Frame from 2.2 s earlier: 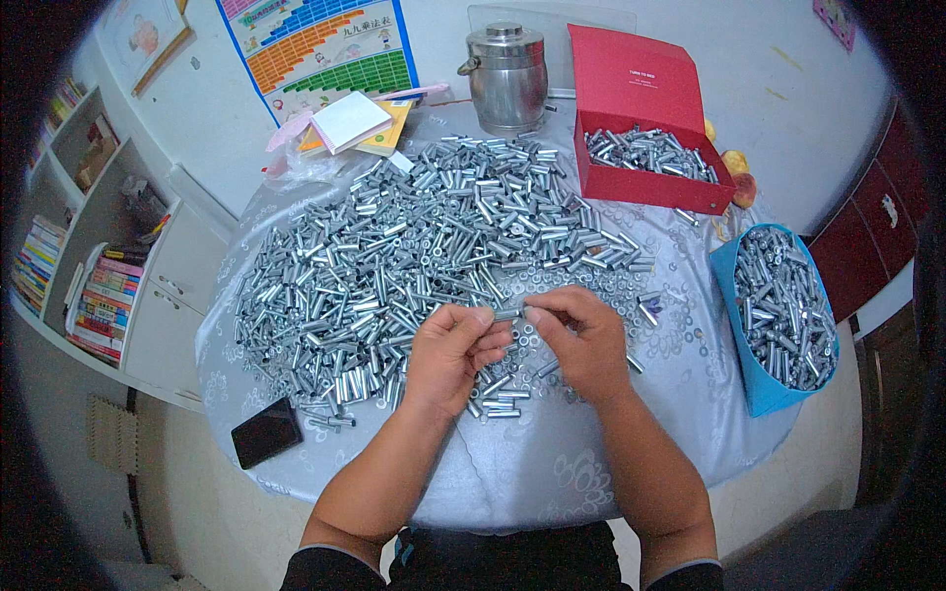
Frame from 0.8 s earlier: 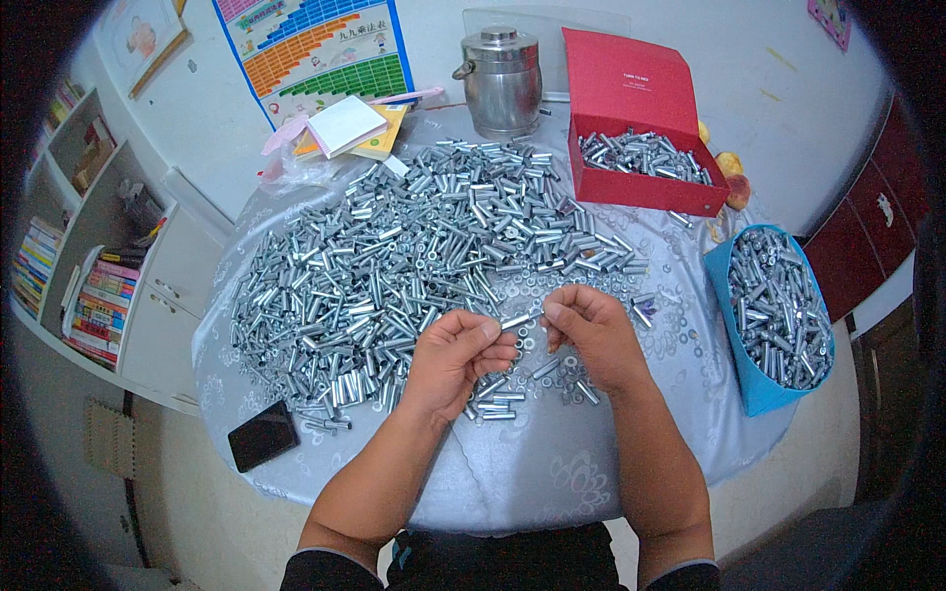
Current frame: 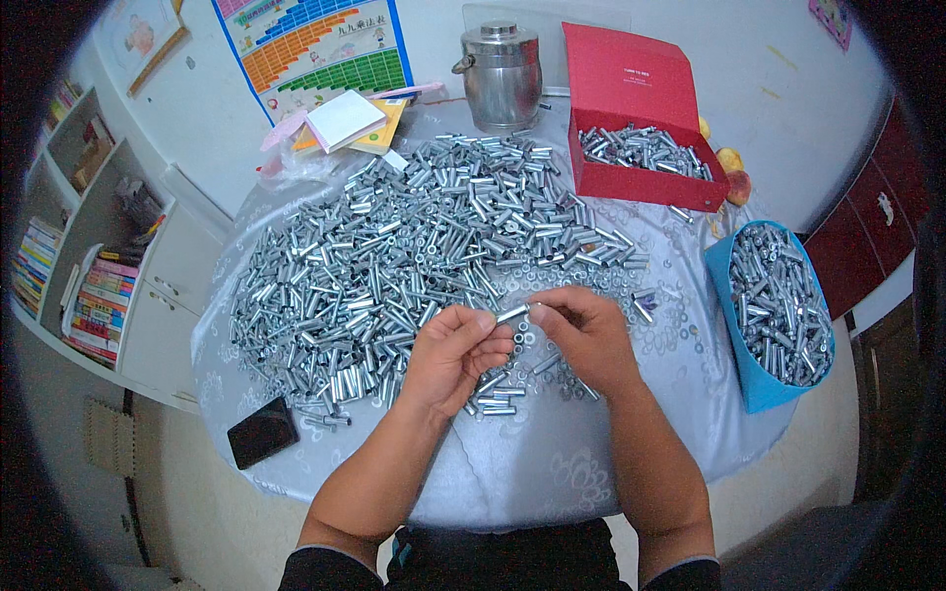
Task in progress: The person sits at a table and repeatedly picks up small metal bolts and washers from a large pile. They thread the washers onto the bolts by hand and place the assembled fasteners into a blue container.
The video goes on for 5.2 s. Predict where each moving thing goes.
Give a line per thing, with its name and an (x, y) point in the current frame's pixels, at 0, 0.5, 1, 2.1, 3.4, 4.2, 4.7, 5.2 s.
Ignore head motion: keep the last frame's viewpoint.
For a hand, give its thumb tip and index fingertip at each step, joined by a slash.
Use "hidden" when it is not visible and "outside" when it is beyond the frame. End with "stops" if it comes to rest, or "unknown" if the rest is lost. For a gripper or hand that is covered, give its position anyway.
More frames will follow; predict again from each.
small hex nut: hidden hidden (560, 349) (541, 310) (538, 309) (542, 322) stops
right hand: (538, 312)/(534, 305) (568, 357)/(569, 349) (565, 358)/(567, 346) (543, 324)/(547, 305) (545, 306)/(542, 320) (544, 309)/(546, 324) stops

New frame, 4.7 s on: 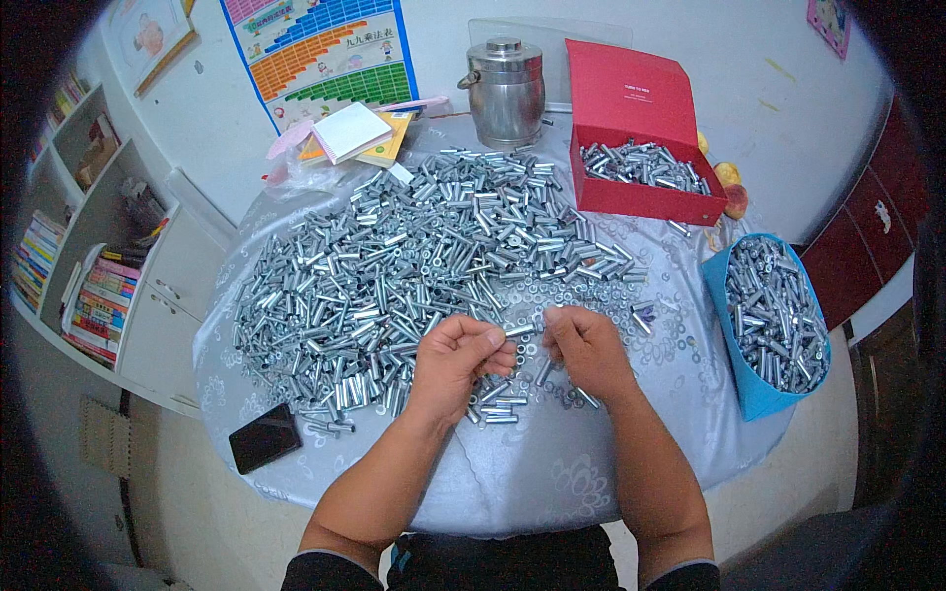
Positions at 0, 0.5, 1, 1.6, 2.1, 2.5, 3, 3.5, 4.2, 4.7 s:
silver expansion bolt with sleeve: (519, 331) (520, 330) (524, 337) (551, 330) (690, 353) (743, 366) (789, 350) hidden hidden hidden
small hex nut: (540, 328) (539, 327) (543, 337) (570, 327) (708, 358) (753, 376) hidden hidden hidden hidden
left hand: (494, 331)/(496, 333) (495, 330)/(495, 333) (499, 333)/(499, 334) (531, 338)/(531, 327) (673, 349)/(676, 340) (731, 364)/(737, 352) (725, 328)/(729, 319) (547, 284)/(554, 282) (466, 326)/(470, 313) (487, 320)/(500, 300)
right hand: (544, 319)/(543, 337) (542, 321)/(544, 339) (544, 320)/(543, 335) (574, 324)/(572, 338) (703, 366)/(697, 356) (757, 383)/(755, 369) (787, 357)/(791, 347) (650, 325)/(653, 314) (632, 309)/(633, 296) (596, 308)/(596, 296)

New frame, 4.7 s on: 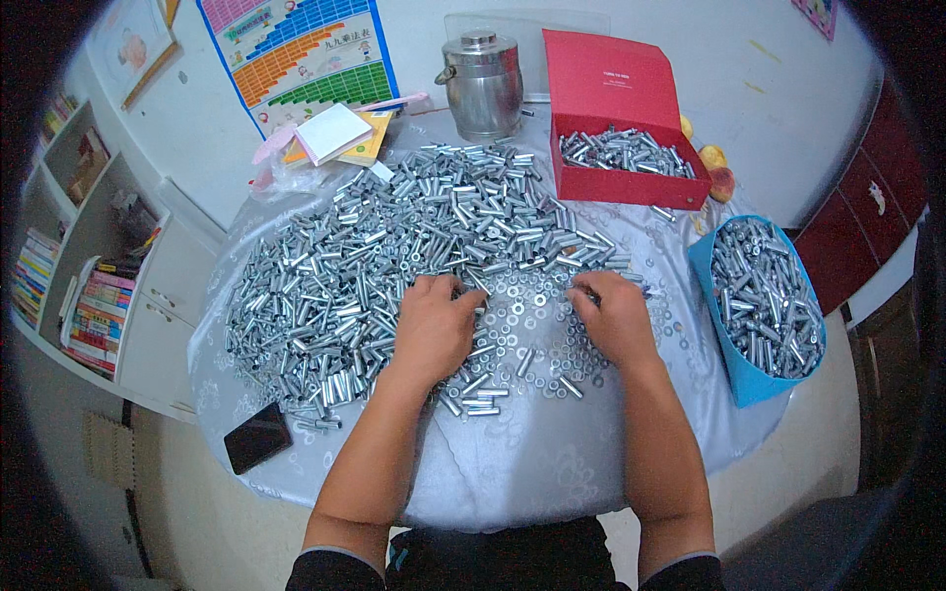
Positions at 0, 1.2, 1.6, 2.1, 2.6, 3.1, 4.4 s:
silver metal sleeve: hidden (538, 302) (548, 297) (558, 299) (526, 310) (519, 313) (477, 299)
silver threaded bolt: hidden (495, 296) (502, 301) (505, 299) (511, 316) (513, 316) (484, 297)
left hand: (468, 313)/(480, 293) (498, 300)/(496, 293) (495, 306)/(503, 293) (497, 308)/(505, 296) (505, 317)/(513, 309) (505, 318)/(516, 293) (461, 305)/(467, 298)
right hand: (578, 297)/(578, 286) (544, 313)/(541, 299) (557, 295)/(547, 280) (562, 293)/(548, 278) (545, 309)/(540, 298) (541, 311)/(533, 297) (554, 313)/(556, 305)

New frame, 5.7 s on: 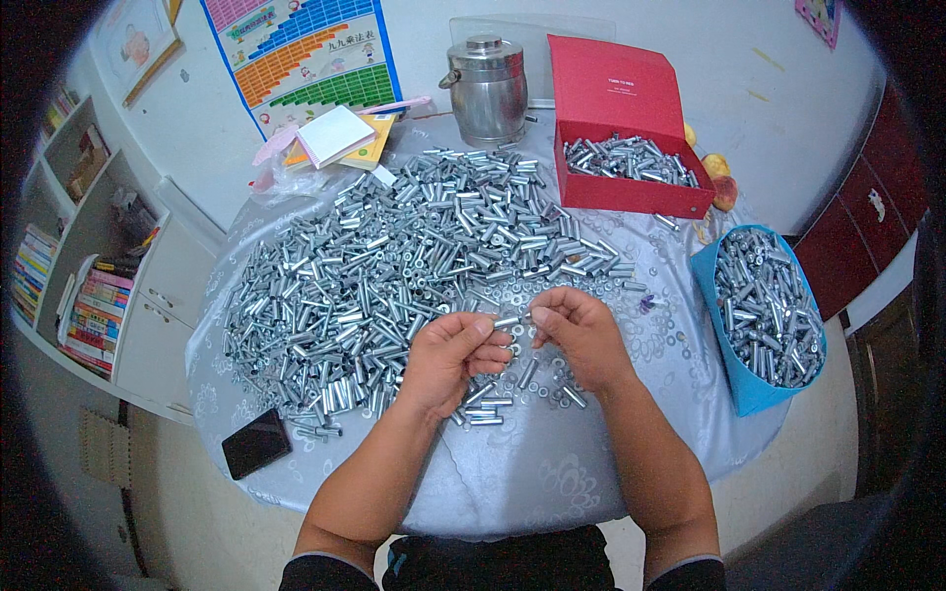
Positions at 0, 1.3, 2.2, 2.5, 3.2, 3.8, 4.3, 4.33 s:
right hand: (536, 315)/(530, 312) (532, 313)/(529, 312) (536, 317)/(541, 313) (538, 298)/(530, 308) (531, 309)/(525, 306) (581, 325)/(584, 316) (563, 328)/(558, 315) (562, 331)/(558, 318)

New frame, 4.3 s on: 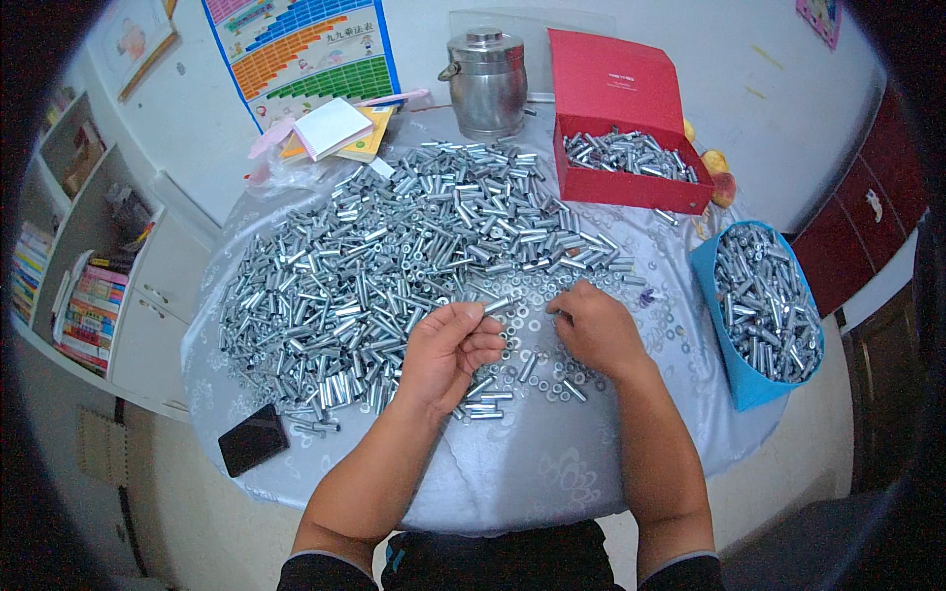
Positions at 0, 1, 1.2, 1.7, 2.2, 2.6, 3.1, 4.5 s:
silver metal sleeve: (497, 306) (508, 312) (509, 315) (512, 318) (512, 316) (513, 319) (513, 319) (538, 326)
silver threaded bolt: (501, 304) (512, 311) (513, 313) (515, 318) (515, 316) (517, 319) (516, 319) (542, 327)
small hex nut: (551, 309) (533, 306) (531, 307) (532, 313) (532, 312) (535, 316) (532, 316) (562, 325)
left hand: (472, 308)/(482, 311) (482, 312)/(495, 316) (483, 315)/(496, 319) (490, 318)/(501, 318) (489, 316)/(499, 319) (490, 318)/(499, 320) (490, 318)/(500, 320) (521, 332)/(527, 316)
right hand: (562, 324)/(558, 311) (534, 318)/(537, 298) (534, 319)/(533, 303) (538, 310)/(538, 320) (536, 308)/(534, 328) (539, 310)/(544, 333) (536, 311)/(534, 321) (566, 340)/(566, 317)

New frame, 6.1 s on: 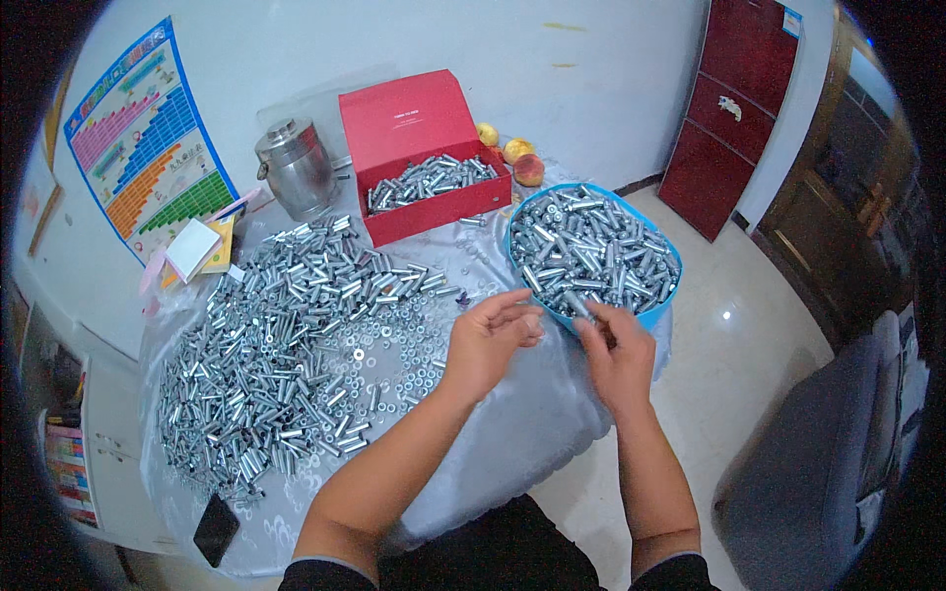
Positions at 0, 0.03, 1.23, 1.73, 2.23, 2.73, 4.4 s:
silver metal sleeve: hidden hidden (313, 384) (317, 370) (311, 366) (312, 375) (310, 359)
silver threaded bolt: hidden hidden hidden (341, 346) (339, 349) (330, 367) (316, 353)
left hand: (529, 315)/(532, 297) (519, 317)/(522, 300) (322, 388)/(318, 376) (313, 381)/(311, 371) (299, 372)/(305, 364) (310, 376)/(317, 370) (299, 371)/(306, 363)
right hand: (575, 330)/(585, 313) (573, 328)/(583, 310) (350, 381)/(349, 375) (345, 354)/(351, 345) (358, 358)/(357, 347) (354, 371)/(348, 359) (384, 338)/(382, 329)

